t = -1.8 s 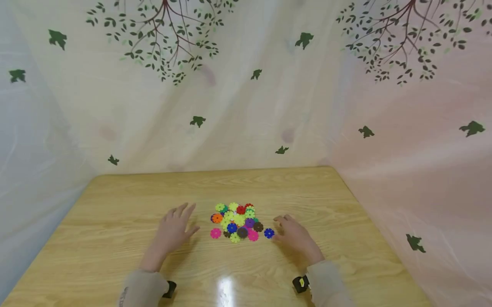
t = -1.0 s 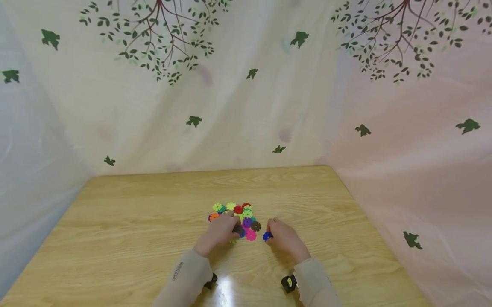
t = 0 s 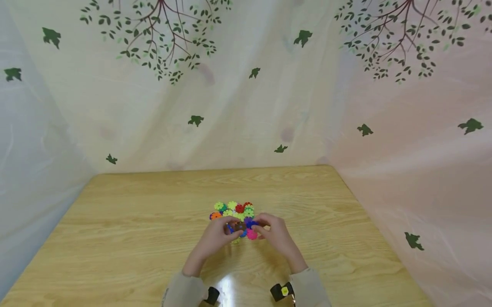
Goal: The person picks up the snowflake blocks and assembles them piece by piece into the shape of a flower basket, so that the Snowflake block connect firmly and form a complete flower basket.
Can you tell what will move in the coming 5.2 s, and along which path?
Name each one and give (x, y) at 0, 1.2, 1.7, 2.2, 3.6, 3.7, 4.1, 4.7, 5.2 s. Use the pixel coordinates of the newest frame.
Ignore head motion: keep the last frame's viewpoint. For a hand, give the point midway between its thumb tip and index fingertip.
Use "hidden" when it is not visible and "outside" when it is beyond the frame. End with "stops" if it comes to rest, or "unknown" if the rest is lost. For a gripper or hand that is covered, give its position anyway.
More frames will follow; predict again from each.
brown snowflake disc: (238, 226) (227, 223) (231, 225) stops
dark blue snowflake disc: (251, 224) (233, 226) (235, 229) (238, 230) (239, 231) (238, 232) (231, 231) (231, 236) (232, 238)
pink snowflake disc: (252, 235) (251, 232) (248, 226) (245, 225) (242, 227) (241, 227) (233, 226) (235, 231) (237, 235)
left hand: (243, 229) (232, 224) (234, 225) (235, 225) (233, 226) (231, 225) (223, 224) (227, 227) (229, 228)
right hand: (251, 226) (251, 234) (250, 224) (246, 223) (244, 227) (244, 228) (243, 230) (244, 226) (241, 226)

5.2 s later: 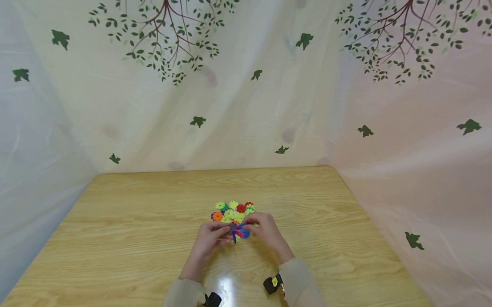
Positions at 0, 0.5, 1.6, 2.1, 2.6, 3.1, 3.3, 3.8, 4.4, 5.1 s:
dark blue snowflake disc: (234, 237) (235, 237) (221, 233) (223, 233) (223, 233) (225, 235) (226, 236) (225, 234) hidden hidden
pink snowflake disc: (239, 234) (240, 234) (228, 234) (228, 235) (229, 235) (230, 238) (231, 238) (230, 238) (225, 241) (223, 241)
medium blue snowflake disc: (241, 227) (241, 227) (233, 230) (234, 233) (234, 233) (236, 235) (237, 236) (236, 236) (231, 241) (229, 239)
light blue snowflake disc: (245, 234) (245, 234) (245, 233) (240, 228) (238, 228) (239, 229) (239, 229) (239, 230) (237, 238) (233, 237)
purple snowflake disc: (248, 219) (248, 219) (248, 219) (248, 219) (248, 219) (248, 219) (248, 219) (247, 221) (249, 224) (238, 227)

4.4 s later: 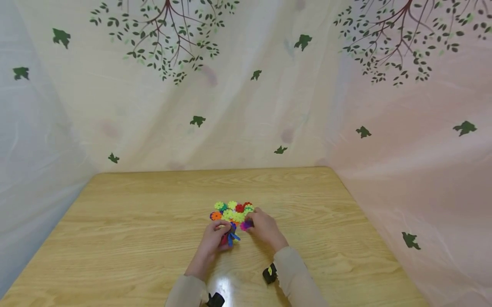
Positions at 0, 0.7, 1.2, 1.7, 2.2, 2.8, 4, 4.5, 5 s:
pink snowflake disc: (224, 240) (222, 240) (221, 234) stops
medium blue snowflake disc: (230, 240) (228, 238) (228, 237) (228, 229) stops
purple snowflake disc: (248, 223) (237, 226) (236, 228) (240, 224) (240, 225) (240, 226) (238, 229) stops
brown snowflake disc: hidden hidden hidden hidden hidden hidden (256, 218) (243, 224) (243, 225)

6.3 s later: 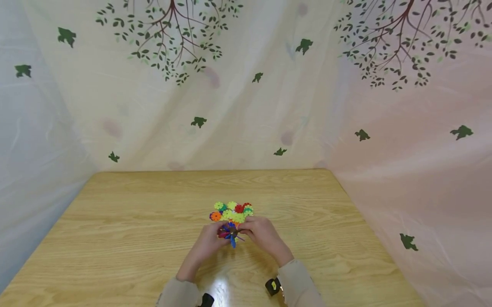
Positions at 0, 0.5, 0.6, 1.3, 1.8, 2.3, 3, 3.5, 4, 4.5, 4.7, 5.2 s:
dark blue snowflake disc: (228, 227) (231, 227) (232, 227) (230, 219) (231, 219) (233, 223) (236, 217) (237, 216) (236, 216) (229, 215) (233, 217) (236, 222)
pink snowflake disc: (223, 234) (223, 235) (223, 236) (225, 226) (227, 225) (229, 228) (231, 223) (231, 219) (229, 219) (223, 218) (227, 221) (230, 225)
medium blue snowflake disc: (228, 236) (227, 238) (228, 240) (230, 230) (230, 229) (232, 233) (231, 228) (230, 226) (228, 226) (223, 225) (226, 228) (228, 232)
light blue snowflake disc: (233, 242) (232, 244) (233, 245) (235, 234) (235, 235) (237, 238) (236, 234) (234, 231) (233, 231) (226, 229) (229, 232) (231, 236)
left hand: (234, 234) (233, 237) (233, 237) (233, 223) (234, 222) (236, 227) (236, 223) (238, 224) (237, 227) (232, 227) (234, 229) (237, 235)
right hand: (239, 231) (239, 235) (239, 234) (244, 227) (245, 228) (246, 232) (248, 233) (248, 233) (245, 235) (249, 231) stops

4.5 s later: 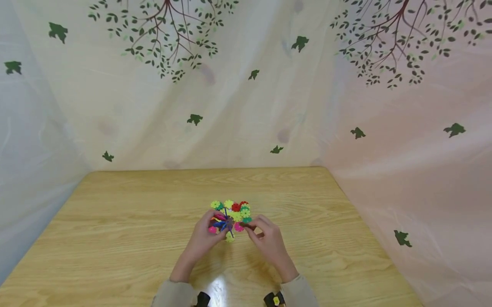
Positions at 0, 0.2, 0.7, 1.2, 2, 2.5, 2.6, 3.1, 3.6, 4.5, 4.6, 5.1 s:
brown snowflake disc: (229, 223) (233, 226) (236, 230) (236, 233) (228, 226) (224, 226) (224, 226) (223, 226) (226, 226) (233, 240) (233, 240) (221, 235)
dark blue snowflake disc: (226, 213) (231, 216) (233, 220) (235, 221) (223, 218) (221, 217) (220, 217) (220, 216) (223, 216) (230, 228) (230, 228) (217, 227)
pink snowflake disc: (220, 217) (224, 219) (227, 223) (228, 225) (218, 222) (214, 221) (214, 221) (214, 220) (216, 219) (224, 230) (224, 230) (211, 230)
medium blue snowflake disc: (220, 223) (223, 227) (225, 230) (226, 231) (217, 229) (214, 229) (213, 229) (213, 228) (216, 226) (221, 237) (221, 237) (210, 236)
light blue snowflake disc: (224, 228) (227, 231) (229, 235) (230, 236) (221, 232) (218, 232) (217, 232) (217, 231) (220, 230) (224, 241) (224, 241) (213, 239)
purple snowflake disc: (231, 233) (234, 236) (236, 241) (238, 242) (227, 238) (224, 236) (224, 237) (224, 236) (226, 235) (230, 250) (230, 250) (220, 246)
yellow snowflake disc: hidden hidden hidden hidden (245, 212) (245, 212) (244, 213) (239, 214) (235, 216) (237, 232) (237, 232) (223, 228)
left hand: (229, 226) (231, 228) (235, 233) (236, 234) (225, 231) (223, 230) (222, 229) (222, 227) (224, 226) (230, 241) (230, 242) (219, 237)
right hand: (246, 229) (246, 227) (247, 229) (245, 229) (253, 226) (247, 219) (243, 218) (238, 219) (235, 215) (238, 228) (237, 229) (235, 235)

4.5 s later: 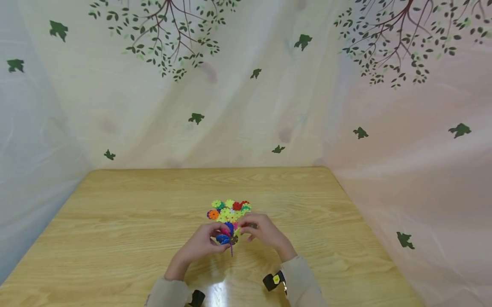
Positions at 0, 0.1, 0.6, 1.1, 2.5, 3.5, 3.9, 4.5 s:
brown snowflake disc: (234, 240) (234, 239) (221, 235) (219, 234) (222, 232) (226, 234) (229, 236) (216, 230)
dark blue snowflake disc: (231, 228) (231, 228) (218, 227) (216, 226) (219, 224) (224, 225) (226, 227) (214, 222)
pink snowflake disc: (225, 230) (225, 230) (212, 229) (210, 229) (214, 226) (217, 228) (220, 229) (208, 224)
medium blue snowflake disc: (222, 237) (222, 237) (211, 235) (209, 235) (212, 232) (217, 233) (219, 235) (206, 230)
light blue snowflake disc: (224, 241) (224, 241) (214, 239) (213, 239) (215, 235) (220, 236) (223, 239) (211, 234)
purple snowflake disc: (231, 250) (231, 250) (221, 245) (219, 245) (224, 241) (228, 242) (230, 245) (220, 239)
yellow snowflake disc: (238, 232) (238, 232) (224, 227) (222, 228) (225, 225) (228, 226) (232, 228) (219, 223)
yellow snowflake disc: (231, 237) (231, 237) (231, 237) (231, 237) (232, 230) (234, 229) (236, 232) (223, 228)
left hand: (230, 241) (231, 242) (220, 237) (217, 236) (222, 233) (225, 235) (227, 237) (216, 231)

